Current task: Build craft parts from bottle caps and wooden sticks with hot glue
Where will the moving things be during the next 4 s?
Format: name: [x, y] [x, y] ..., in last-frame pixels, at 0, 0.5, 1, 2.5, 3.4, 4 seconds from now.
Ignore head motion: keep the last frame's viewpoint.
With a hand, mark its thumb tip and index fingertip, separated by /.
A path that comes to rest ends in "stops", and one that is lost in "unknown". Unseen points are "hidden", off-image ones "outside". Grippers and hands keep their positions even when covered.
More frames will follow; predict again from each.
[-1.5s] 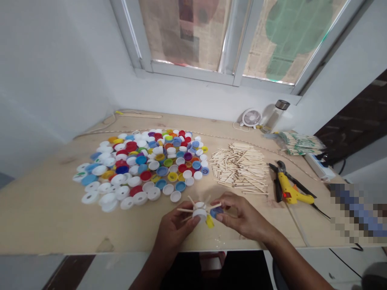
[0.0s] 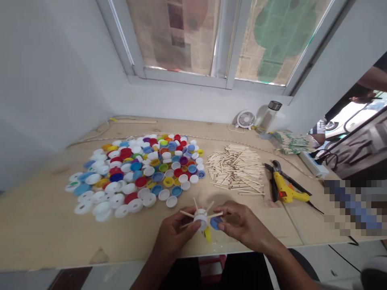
white cap wheel with stick spokes: [201, 218] [201, 219] [207, 231] [186, 221] [194, 219] [196, 217]
blue bottle cap: [216, 223] [216, 224] [222, 243] [199, 233] [207, 235] [209, 232]
left hand: [202, 223]/[200, 213] [201, 222]/[200, 213] [207, 233]/[205, 210] [184, 218]/[186, 211] [193, 218]/[193, 211] [197, 215]/[196, 212]
right hand: [216, 226]/[211, 215] [217, 227]/[211, 215] [210, 237]/[205, 226] [196, 185]/[195, 177] [224, 222]/[220, 215] [286, 205]/[284, 193]

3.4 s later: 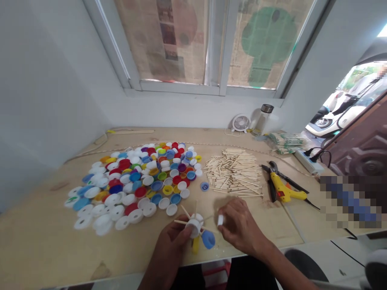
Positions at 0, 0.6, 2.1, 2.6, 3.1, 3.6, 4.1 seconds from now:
blue bottle cap: [208, 239] [210, 237] [210, 218] [209, 216] stops
yellow hot glue gun: [281, 188] [284, 186] [252, 238] [242, 240] stops
left hand: [194, 223]/[194, 217] [198, 220]/[197, 217] [203, 227]/[193, 216] stops
right hand: [225, 226]/[220, 219] [285, 204]/[282, 193] [246, 253]/[242, 247] [235, 253]/[241, 257] [233, 251]/[239, 255] stops

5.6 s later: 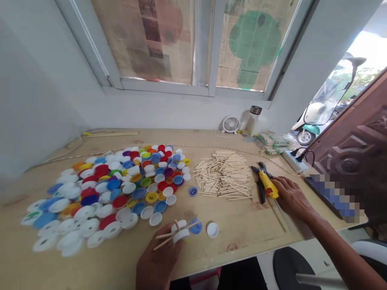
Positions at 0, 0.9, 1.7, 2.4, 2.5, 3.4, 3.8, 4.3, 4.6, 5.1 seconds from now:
white cap wheel with stick spokes: [180, 231] [183, 232] [188, 234] [189, 236] [189, 236] [201, 241] [195, 239] [190, 244] [190, 240] [189, 236]
blue bottle cap: [195, 226] [198, 233] [201, 243] [201, 245] [201, 247] [203, 265] [193, 259] [186, 264] [185, 259] hidden
white bottle cap: [212, 230] [216, 226] [207, 232] [207, 235] [208, 237] [216, 257] hidden hidden hidden hidden
left hand: [183, 236]/[174, 224] [185, 238]/[180, 228] [191, 241]/[188, 231] [191, 239]/[187, 229] [192, 241]/[188, 229] [201, 244]/[195, 215] [195, 252]/[193, 236] [190, 254]/[188, 240] [191, 248]/[190, 232] [192, 240]/[190, 224]
right hand: [277, 192]/[271, 182] [216, 231]/[213, 227] [206, 243]/[200, 234] [204, 247]/[199, 235] [205, 251]/[199, 232] [201, 246]/[201, 234] [199, 249]/[200, 232] [194, 255]/[196, 239] [192, 254]/[196, 237] [189, 249]/[193, 235]

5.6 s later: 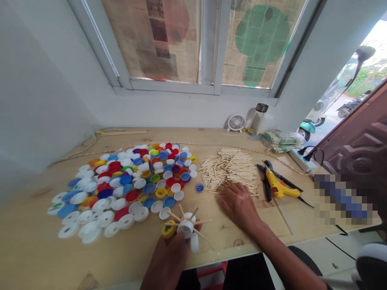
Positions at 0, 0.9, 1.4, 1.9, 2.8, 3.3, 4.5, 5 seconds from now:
wooden stick: hidden [225, 216] [228, 215] [226, 211] [215, 201] hidden hidden hidden
right hand: [224, 199]/[222, 200] [234, 218]/[234, 224] [236, 220]/[231, 221] [236, 216]/[230, 218] [220, 200]/[222, 206] [217, 190]/[218, 195] [285, 192]/[280, 185] [283, 191]/[277, 183]

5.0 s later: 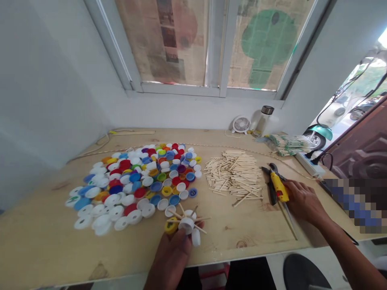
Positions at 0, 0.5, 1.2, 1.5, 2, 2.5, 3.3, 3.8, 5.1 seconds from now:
white cap wheel with stick spokes: [187, 222] [192, 221] [189, 224] [190, 224] [190, 224] [190, 224] [186, 225] [187, 224] [175, 230]
white bottle cap: [196, 237] [200, 232] [199, 236] [198, 236] [199, 236] [199, 236] [196, 237] [196, 236] [187, 244]
yellow hot glue gun: [279, 186] [273, 223] [237, 244] [237, 244] [239, 246] [238, 246] [248, 245] [289, 191] [281, 188]
left hand: [183, 227]/[185, 215] [189, 228]/[187, 218] [190, 232]/[186, 221] [190, 230]/[185, 222] [190, 233]/[186, 224] [191, 231]/[187, 220] [186, 230]/[185, 219] [188, 229]/[186, 219] [175, 231]/[178, 223]
right hand: [288, 195]/[282, 186] [264, 228]/[258, 223] [233, 259]/[232, 241] [233, 259]/[231, 243] [234, 260]/[234, 248] [232, 262]/[230, 253] [242, 264]/[233, 239] [290, 194]/[288, 191] [212, 203]/[208, 198]

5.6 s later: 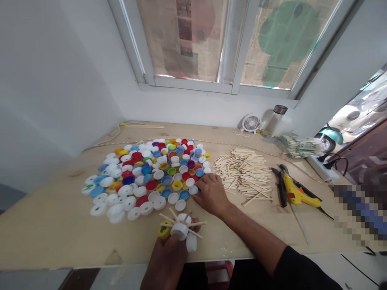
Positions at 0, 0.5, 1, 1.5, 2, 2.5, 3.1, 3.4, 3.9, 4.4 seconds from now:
white cap wheel with stick spokes: [181, 228] [185, 226] [169, 236] [164, 233] [170, 228] [182, 228] [186, 228] [187, 229] [205, 239] [198, 236]
blue bottle cap: hidden hidden hidden hidden hidden hidden hidden hidden [186, 251] [176, 247]
white bottle cap: [191, 242] [195, 241] [180, 252] [175, 248] [181, 242] [192, 242] [193, 243] [194, 246] [201, 262] hidden
white bottle cap: [193, 190] [213, 193] [201, 201] stops
yellow bottle cap: [177, 185] [177, 185] [177, 185] [187, 188] [199, 191] [207, 229] [204, 233] [205, 234] [213, 258] [202, 255]
left hand: [179, 229]/[180, 218] [181, 230]/[183, 219] [166, 238]/[168, 228] [161, 235]/[166, 227] [167, 230]/[171, 221] [184, 232]/[182, 224] [192, 233]/[187, 226] [192, 234]/[188, 228] [207, 247]/[200, 234] [200, 247]/[193, 230]
right hand: [193, 196]/[195, 189] [213, 198]/[213, 192] [196, 203]/[193, 193] [175, 189]/[175, 188] [199, 197]/[199, 194] [207, 237]/[204, 220] [203, 242]/[196, 228] [203, 245]/[198, 227] [210, 249]/[207, 231] [203, 246]/[202, 229]

